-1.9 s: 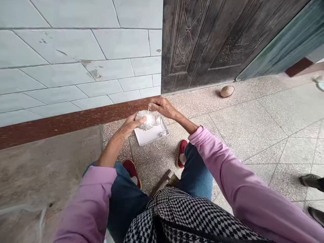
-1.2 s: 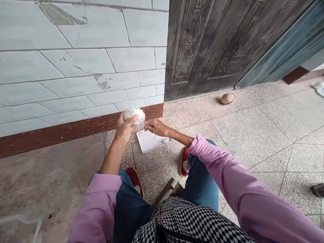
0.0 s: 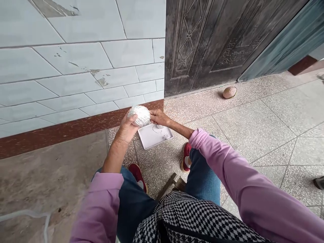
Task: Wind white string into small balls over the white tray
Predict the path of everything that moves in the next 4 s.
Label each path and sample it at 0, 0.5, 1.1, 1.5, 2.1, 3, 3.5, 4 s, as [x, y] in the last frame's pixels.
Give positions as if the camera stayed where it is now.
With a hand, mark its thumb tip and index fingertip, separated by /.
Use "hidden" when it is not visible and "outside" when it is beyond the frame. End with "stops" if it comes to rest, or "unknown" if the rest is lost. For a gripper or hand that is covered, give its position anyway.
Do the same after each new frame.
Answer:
large white string ball: [139, 115] [138, 118] [149, 125] [143, 115] [139, 117] [134, 112] [135, 115] [149, 126]
left hand: [138, 114]/[138, 107] [145, 117]/[134, 110] [149, 121]/[148, 115] [144, 118]/[141, 110] [146, 123]/[134, 112] [138, 115]/[133, 107] [141, 120]/[131, 108] [152, 133]/[149, 119]
right hand: [146, 117]/[150, 119] [146, 122]/[150, 126] [146, 111]/[156, 113] [145, 114]/[149, 116] [149, 116]/[151, 121] [140, 116]/[145, 121] [147, 120]/[152, 123] [149, 116]/[156, 118]

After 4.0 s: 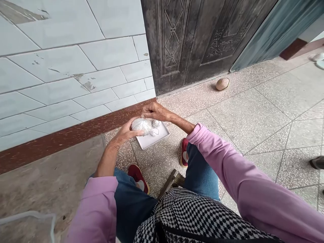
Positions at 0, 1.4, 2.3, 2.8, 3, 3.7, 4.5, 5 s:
large white string ball: [142, 126] [143, 125] [122, 113] [138, 124] [144, 127] [147, 131] [145, 130] [125, 116]
left hand: [145, 132]/[142, 119] [146, 129]/[142, 119] [127, 115]/[119, 108] [143, 125]/[138, 118] [144, 128]/[146, 121] [143, 133]/[151, 125] [142, 131]/[148, 124] [133, 119]/[120, 110]
right hand: [141, 116]/[148, 117] [146, 113]/[151, 115] [135, 127]/[140, 131] [142, 114]/[149, 117] [136, 113]/[148, 114] [135, 102]/[148, 104] [140, 103]/[149, 105] [136, 127]/[140, 130]

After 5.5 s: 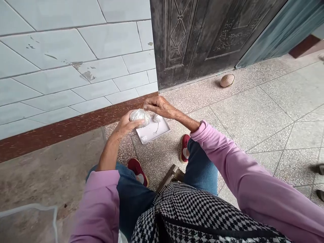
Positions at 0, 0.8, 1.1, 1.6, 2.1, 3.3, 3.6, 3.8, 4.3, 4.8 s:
large white string ball: [140, 118] [129, 107] [131, 106] [132, 111] [131, 113] [125, 110] [133, 114] [146, 119] [138, 113] [126, 109]
left hand: [146, 121]/[141, 112] [131, 110]/[126, 100] [131, 108]/[128, 100] [130, 113]/[127, 105] [140, 115]/[128, 107] [124, 108]/[121, 107] [136, 113]/[131, 109] [147, 120]/[145, 114] [135, 113]/[138, 105] [124, 108]/[122, 105]
right hand: [143, 106]/[148, 111] [137, 112]/[141, 113] [130, 116]/[138, 113] [133, 116]/[145, 115] [139, 114]/[144, 118] [136, 117]/[142, 122] [135, 106]/[145, 112] [137, 101]/[147, 107] [134, 105]/[144, 108] [133, 115]/[142, 121]

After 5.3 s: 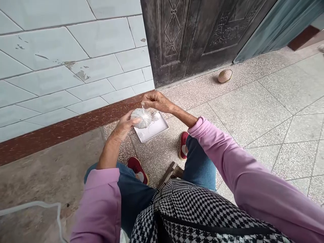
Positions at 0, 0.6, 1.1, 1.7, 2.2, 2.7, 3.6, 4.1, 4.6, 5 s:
large white string ball: [141, 118] [128, 109] [124, 109] [143, 121] [134, 113] [125, 111] [135, 114] [123, 109] [140, 118] [143, 119]
left hand: [141, 118]/[140, 111] [119, 108]/[124, 100] [126, 108]/[119, 105] [141, 121]/[142, 113] [129, 113]/[133, 102] [130, 111]/[121, 104] [132, 117]/[133, 102] [127, 108]/[115, 103] [144, 119]/[139, 108] [144, 120]/[141, 108]
right hand: [135, 103]/[146, 106] [134, 109]/[141, 111] [133, 116]/[139, 120] [130, 107]/[143, 106] [137, 110]/[137, 109] [133, 116]/[138, 120] [131, 106]/[141, 107] [133, 117]/[137, 122] [137, 108]/[145, 111] [135, 105]/[145, 107]

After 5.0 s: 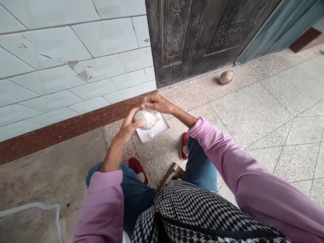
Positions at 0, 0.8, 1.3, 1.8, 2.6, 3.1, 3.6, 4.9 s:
large white string ball: [145, 119] [144, 115] [127, 108] [140, 116] [134, 111] [117, 107] [142, 118] [119, 110]
left hand: [146, 121]/[143, 109] [146, 121]/[140, 108] [134, 109]/[120, 102] [145, 116]/[136, 109] [132, 111]/[133, 102] [115, 103]/[115, 103] [143, 112]/[143, 110] [123, 100]/[124, 101]
right hand: [137, 106]/[147, 107] [130, 104]/[142, 106] [128, 115]/[140, 121] [137, 107]/[146, 109] [129, 104]/[140, 106] [136, 119]/[142, 121] [141, 107]/[148, 108] [134, 120]/[139, 125]

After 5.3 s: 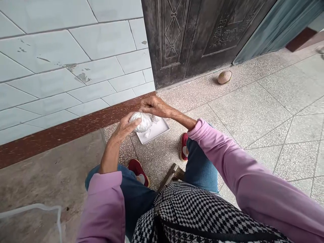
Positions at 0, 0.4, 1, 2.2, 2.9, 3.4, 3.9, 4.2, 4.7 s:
large white string ball: [140, 122] [137, 121] [109, 109] [118, 120] [60, 170] [85, 148] [108, 127] [120, 116] [126, 114]
tiny white string ball: [146, 134] [146, 134] [146, 134] [146, 134] [184, 119] [189, 120] [189, 120] hidden hidden
left hand: [142, 116]/[139, 115] [133, 118]/[137, 111] [96, 101]/[110, 100] [124, 126]/[117, 113] [88, 167]/[71, 151] unknown
right hand: [137, 110]/[147, 111] [126, 105]/[142, 107] [130, 123]/[138, 127] [158, 103]/[162, 103] [181, 95]/[185, 95] [221, 52]/[222, 63] [174, 99]/[173, 101] [128, 128]/[132, 126] [130, 109]/[139, 114]

